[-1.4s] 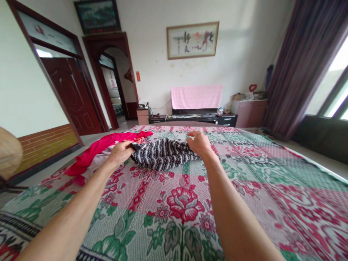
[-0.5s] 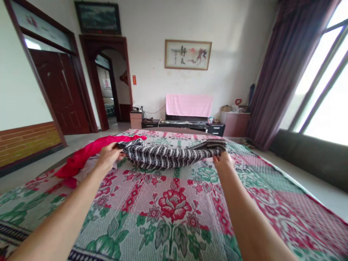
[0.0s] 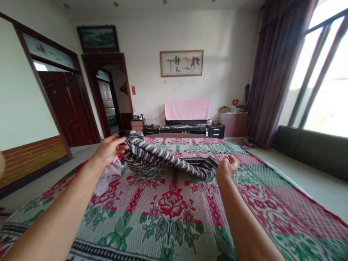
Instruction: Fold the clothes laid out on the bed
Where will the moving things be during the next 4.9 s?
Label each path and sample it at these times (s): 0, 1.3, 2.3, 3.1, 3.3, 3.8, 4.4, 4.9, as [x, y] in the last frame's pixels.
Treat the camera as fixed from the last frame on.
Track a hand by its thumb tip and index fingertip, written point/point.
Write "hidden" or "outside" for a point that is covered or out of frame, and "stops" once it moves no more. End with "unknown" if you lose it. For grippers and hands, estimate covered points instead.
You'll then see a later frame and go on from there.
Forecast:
black-and-white striped sweater: [163, 160] [118, 154] [114, 156] stops
left hand: [126, 139]/[125, 138] [77, 166]/[73, 165] [138, 181]/[141, 183] [138, 185]/[142, 184] [139, 185]/[142, 185] [138, 185]/[142, 185] [131, 182]/[136, 179] [71, 173]/[54, 172]
right hand: [225, 157]/[228, 154] [205, 163]/[203, 159] [184, 172]/[178, 172] [178, 178]/[175, 181] [178, 177]/[175, 178] [177, 179]/[174, 180] stops

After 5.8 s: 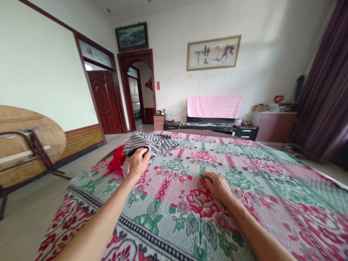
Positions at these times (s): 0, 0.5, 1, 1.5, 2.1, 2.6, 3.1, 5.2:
black-and-white striped sweater: [150, 144] [169, 161] [170, 162] [196, 168] [200, 171] [201, 169] [199, 166] [198, 192]
left hand: [149, 153]/[149, 152] [162, 164]/[163, 163] [162, 170]/[160, 176] [193, 188]/[193, 193] [170, 178]/[173, 182] [168, 177]/[171, 178] [167, 176]/[169, 177] [160, 157]/[158, 153]
right hand: [207, 179]/[202, 177] [203, 176]/[201, 169] [188, 185]/[187, 171] [232, 168]/[231, 161] [226, 165]/[218, 162] [192, 184]/[186, 180] [231, 174]/[227, 174] [256, 173]/[252, 172]

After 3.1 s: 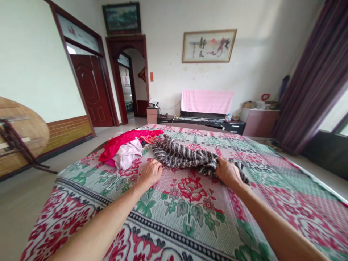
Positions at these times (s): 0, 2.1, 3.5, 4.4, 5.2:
black-and-white striped sweater: [190, 157] [188, 180] [187, 182] [186, 183] [190, 159]
left hand: [160, 167]/[161, 168] [152, 149]/[151, 145] [147, 139]/[145, 137] [157, 152]/[154, 153] [162, 143]/[158, 138]
right hand: [218, 164]/[215, 164] [239, 163]/[237, 162] [239, 150]/[232, 152] [222, 171]/[218, 169] [232, 149]/[238, 144]

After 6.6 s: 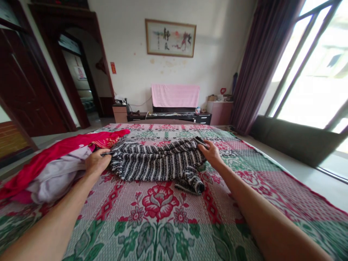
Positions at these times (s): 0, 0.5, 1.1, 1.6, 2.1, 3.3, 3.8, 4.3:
black-and-white striped sweater: [158, 162] [159, 162] [158, 156] [157, 157] [159, 159] [162, 162] [161, 162] [150, 163]
right hand: [199, 144]/[202, 140] [215, 143]/[215, 140] [199, 176]/[186, 166] [196, 148]/[192, 153] [202, 163]/[201, 161] unknown

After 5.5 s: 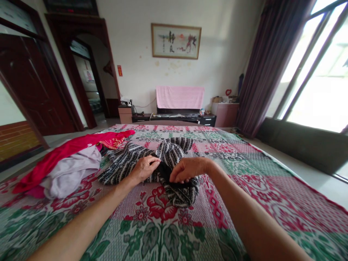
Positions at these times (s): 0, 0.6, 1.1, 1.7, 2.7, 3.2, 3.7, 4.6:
black-and-white striped sweater: [158, 166] [154, 168] [153, 168] [151, 168] [157, 168] [165, 166] stops
left hand: [158, 162]/[161, 160] [150, 159]/[152, 157] [156, 157]/[158, 153] [158, 157]/[158, 152] [151, 157]/[156, 153] [148, 163]/[153, 160] [143, 159]/[146, 158] [139, 172]/[140, 170]
right hand: [178, 183]/[172, 184] [172, 166]/[166, 166] [164, 167]/[162, 161] [160, 166]/[163, 158] [177, 152]/[174, 150] [218, 152]/[215, 153] [215, 154]/[214, 154] [178, 166]/[178, 165]

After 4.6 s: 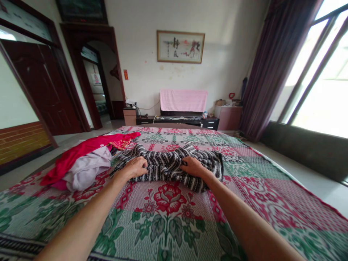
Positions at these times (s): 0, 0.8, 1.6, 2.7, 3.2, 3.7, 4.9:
black-and-white striped sweater: [167, 165] [169, 169] [166, 160] [167, 149] [170, 151] [167, 152] [166, 155]
left hand: [146, 170]/[146, 169] [140, 166]/[139, 167] [138, 149]/[137, 148] [137, 156]/[136, 152] [131, 156]/[132, 152] [121, 155]/[122, 153] [163, 170]/[166, 167]

